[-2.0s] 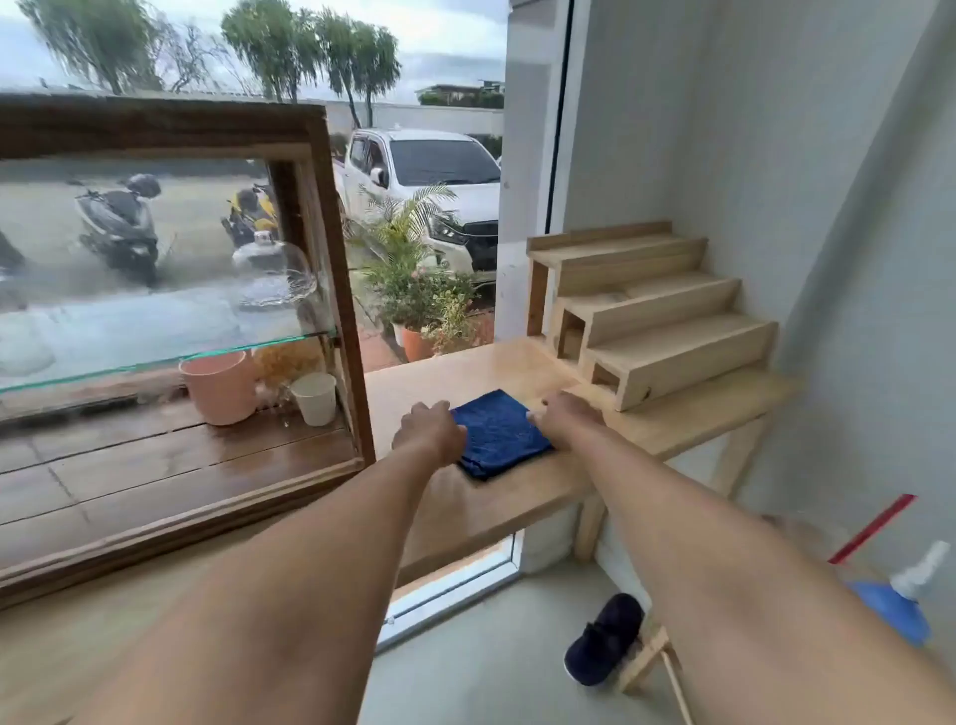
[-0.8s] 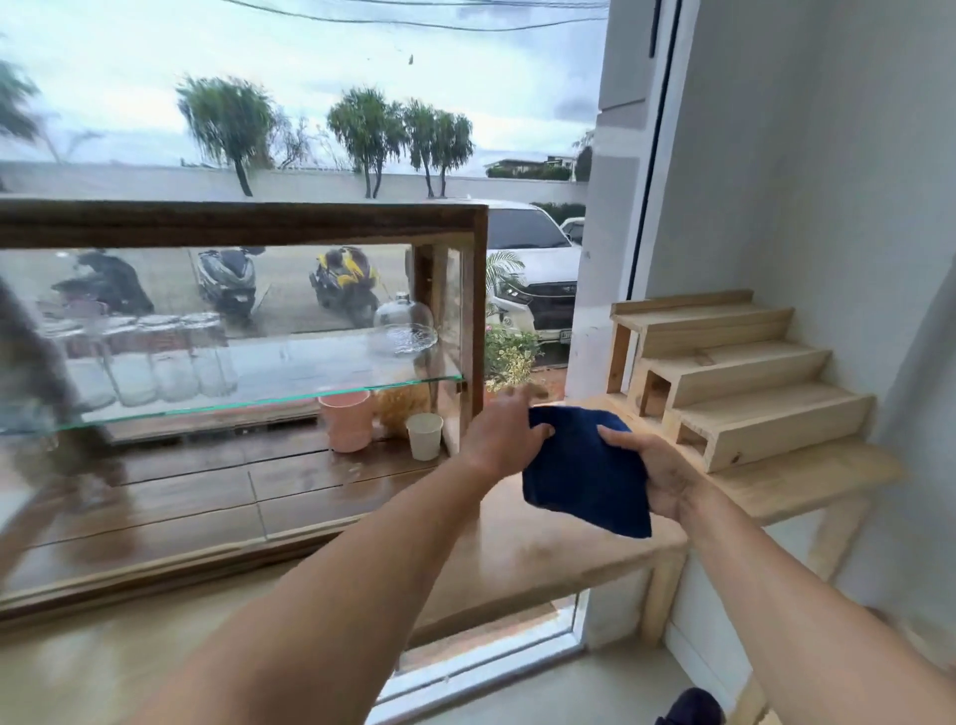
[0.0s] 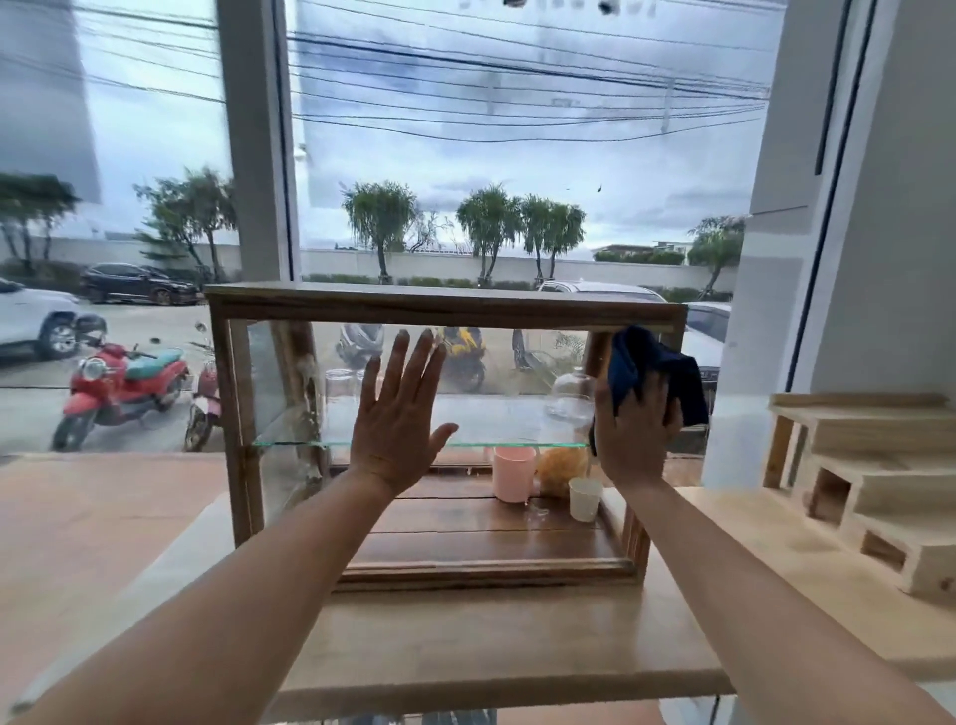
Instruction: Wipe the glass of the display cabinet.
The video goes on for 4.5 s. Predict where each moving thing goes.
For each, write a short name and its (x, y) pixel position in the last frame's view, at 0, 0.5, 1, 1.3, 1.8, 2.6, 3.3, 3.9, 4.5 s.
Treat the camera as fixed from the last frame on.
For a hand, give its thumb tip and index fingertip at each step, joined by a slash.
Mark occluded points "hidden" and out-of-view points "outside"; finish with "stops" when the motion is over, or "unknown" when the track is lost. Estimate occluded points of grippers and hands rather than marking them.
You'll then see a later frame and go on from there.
dark blue rag: (650, 377) (514, 365) (502, 471) (511, 365) (500, 493) (540, 446) (602, 394) (609, 444) (517, 414)
left hand: (450, 428)/(433, 348) (423, 447)/(419, 351) (424, 446)/(418, 353) (424, 446)/(418, 352) (425, 430)/(442, 357) (455, 420)/(459, 362) (477, 419)/(460, 362) (475, 426)/(460, 362) (458, 412)/(460, 359)
right hand: (602, 385)/(622, 374) (474, 390)/(490, 347) (499, 499)/(466, 477) (491, 398)/(476, 361) (507, 519)/(478, 497) (541, 465)/(514, 444) (588, 415)/(576, 383) (599, 461)/(592, 426) (493, 446)/(497, 400)

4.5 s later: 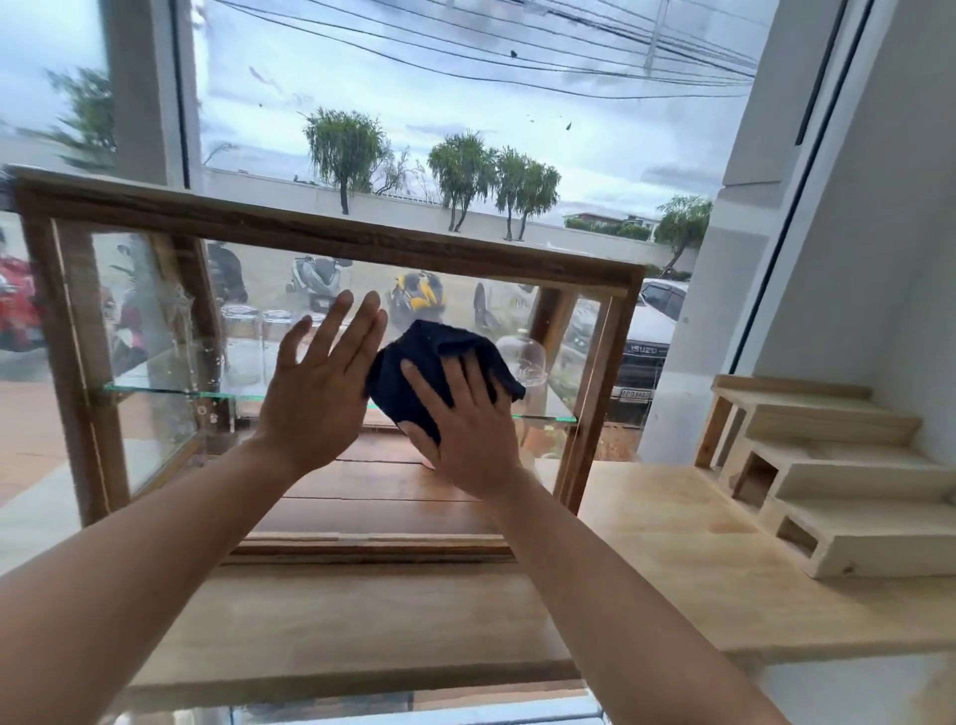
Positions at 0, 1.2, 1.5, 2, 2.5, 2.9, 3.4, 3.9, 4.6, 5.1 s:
dark blue rag: (441, 377) (423, 495) (453, 510) (447, 511) (518, 524) (545, 406) (521, 513) (468, 401) (450, 498) (472, 371)
left hand: (369, 369)/(373, 305) (373, 402)/(342, 314) (378, 414)/(342, 316) stops
right hand: (409, 411)/(419, 359) (436, 526)/(397, 497) (475, 534)/(437, 522) (459, 537)/(426, 525) (508, 565)/(496, 533) (549, 439)/(517, 399) (525, 543)/(494, 515) (446, 428)/(441, 387) (452, 521)/(421, 495) (446, 398)/(448, 353)

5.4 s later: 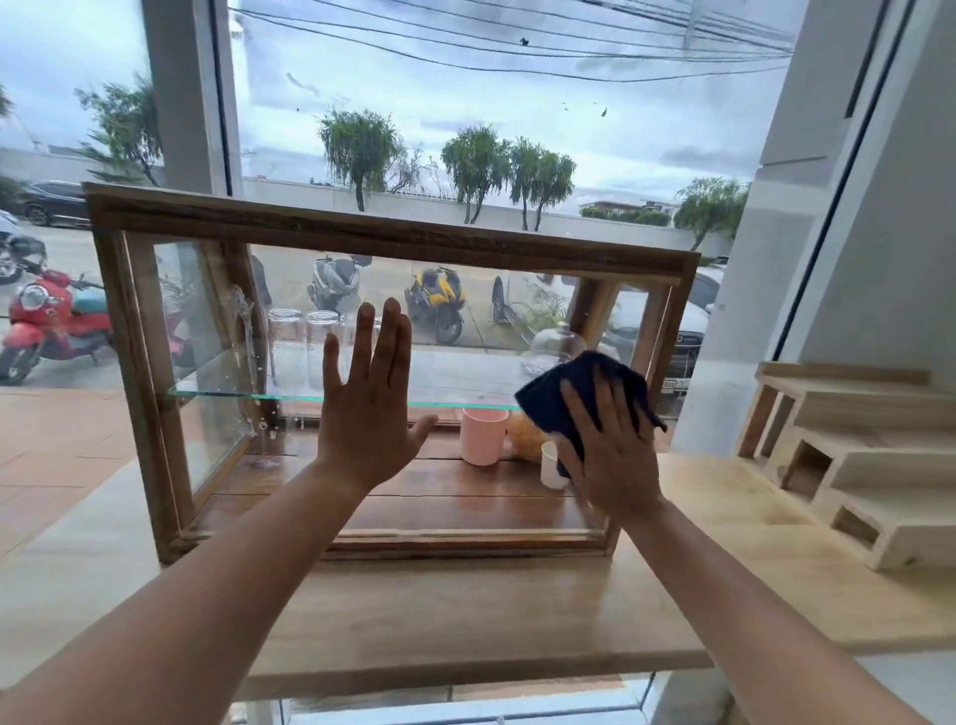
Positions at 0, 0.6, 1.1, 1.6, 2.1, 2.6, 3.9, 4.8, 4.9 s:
dark blue rag: (589, 404) (483, 318) (632, 335) (486, 329) (500, 507) (588, 387) (446, 318) (337, 331) (310, 419)
left hand: (431, 417)/(393, 317) (433, 416)/(393, 317) (430, 417)/(394, 318) (407, 420)/(395, 318) (440, 423)/(396, 318) (440, 423)/(399, 318) (310, 387)/(270, 275) (179, 432)/(141, 308) (179, 428)/(142, 307)
right hand: (565, 422)/(572, 375) (460, 344)/(473, 296) (604, 349)/(629, 304) (465, 355)/(460, 310) (500, 536)/(475, 512) (577, 412)/(557, 377) (438, 349)/(417, 305) (314, 363)/(309, 314) (303, 451)/(277, 412)

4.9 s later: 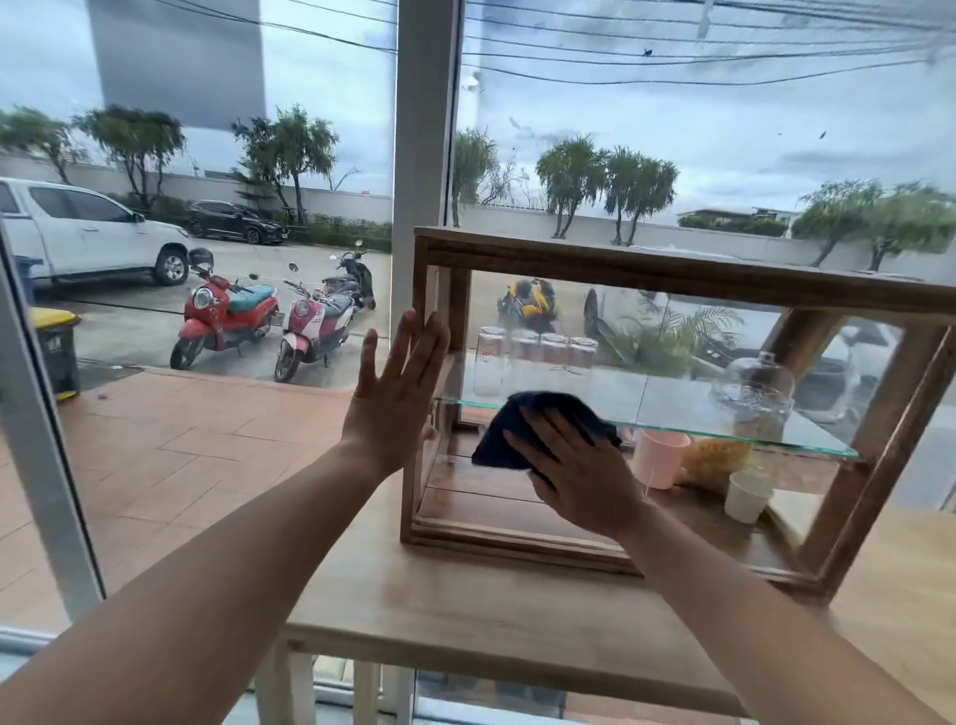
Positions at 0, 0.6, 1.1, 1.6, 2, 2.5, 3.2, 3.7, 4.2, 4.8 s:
dark blue rag: (542, 432) (517, 321) (487, 466) (497, 403) (574, 501) (559, 431) (577, 459) (616, 339) (507, 317) (459, 405)
left hand: (434, 430)/(434, 328) (436, 418)/(428, 328) (431, 421)/(423, 331) (429, 410)/(425, 332) (419, 409)/(424, 335) (417, 405)/(423, 336) (423, 402)/(424, 335) (426, 401)/(423, 335) (408, 480)/(423, 414) (419, 541)/(430, 492)
right hand: (535, 461)/(515, 424) (499, 344)/(500, 298) (489, 491)/(461, 455) (485, 429)/(471, 385) (579, 517)/(542, 493) (550, 460)/(531, 425) (571, 485)/(550, 453) (603, 363)/(580, 329) (493, 339)/(480, 296) (451, 435)/(438, 390)

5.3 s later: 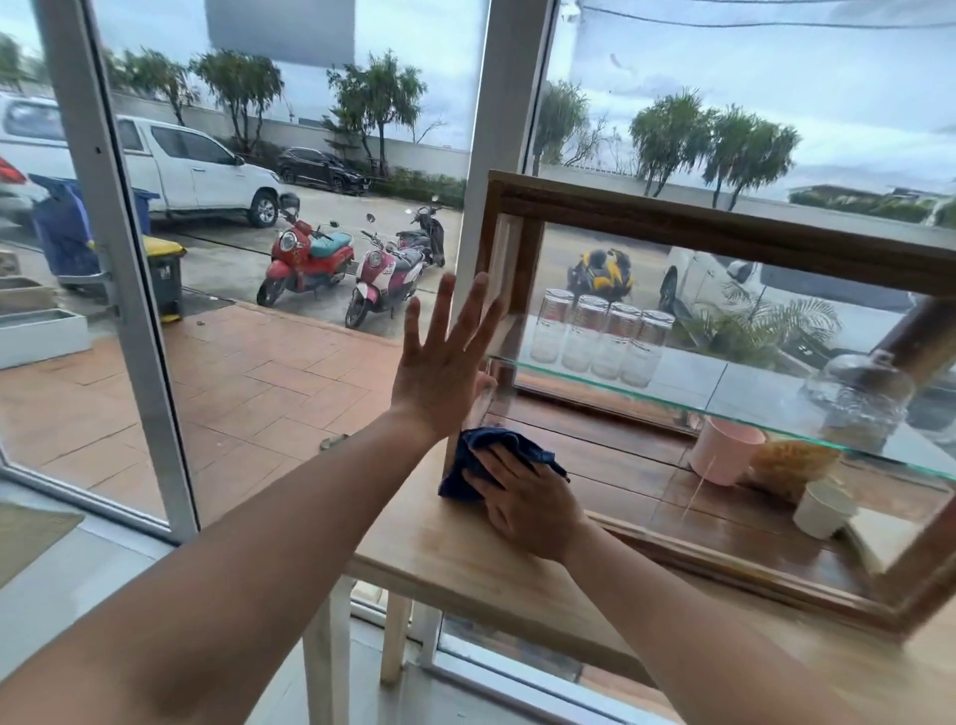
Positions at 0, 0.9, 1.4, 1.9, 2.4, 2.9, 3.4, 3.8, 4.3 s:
dark blue rag: (499, 463) (677, 315) (635, 457) (576, 478) (624, 324) (669, 412) (569, 280) (754, 322) (669, 481)
left hand: (492, 379)/(490, 296) (484, 381)/(485, 300) (480, 380)/(485, 300) (473, 379)/(485, 300) (469, 377)/(483, 300) (480, 382)/(483, 300) (486, 381)/(485, 303) (480, 385)/(482, 301) (603, 418)/(656, 343)
right hand: (498, 503)/(485, 477) (649, 343)/(648, 298) (627, 477)/(601, 446) (571, 502)/(547, 470) (592, 359)/(599, 304) (659, 437)/(632, 397) (563, 312)/(540, 268) (725, 352)/(721, 298) (659, 512)/(638, 471)

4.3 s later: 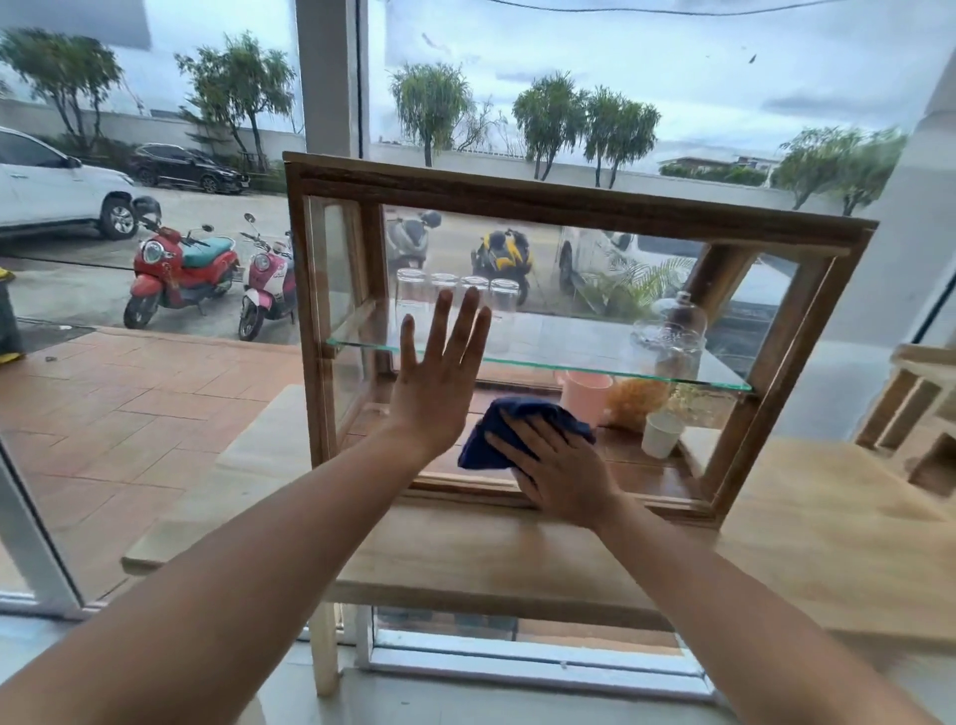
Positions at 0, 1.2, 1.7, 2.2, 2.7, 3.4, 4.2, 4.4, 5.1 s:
dark blue rag: (523, 432) (598, 285) (559, 466) (727, 395) (617, 463) (621, 447) (589, 389) (602, 269) (571, 468)
left hand: (452, 385)/(479, 307) (453, 397)/(476, 311) (449, 398)/(478, 310) (452, 392)/(477, 314) (496, 434)/(471, 318) (499, 430)/(475, 317) (426, 402)/(447, 304) (422, 405)/(428, 295) (443, 415)/(453, 317)
right hand: (518, 462)/(495, 428) (578, 311)/(573, 265) (556, 499)/(533, 469) (707, 420)/(704, 376) (615, 492)/(589, 464) (619, 475)/(588, 449) (591, 416)/(561, 379) (590, 298)/(575, 253) (570, 492)/(543, 463)

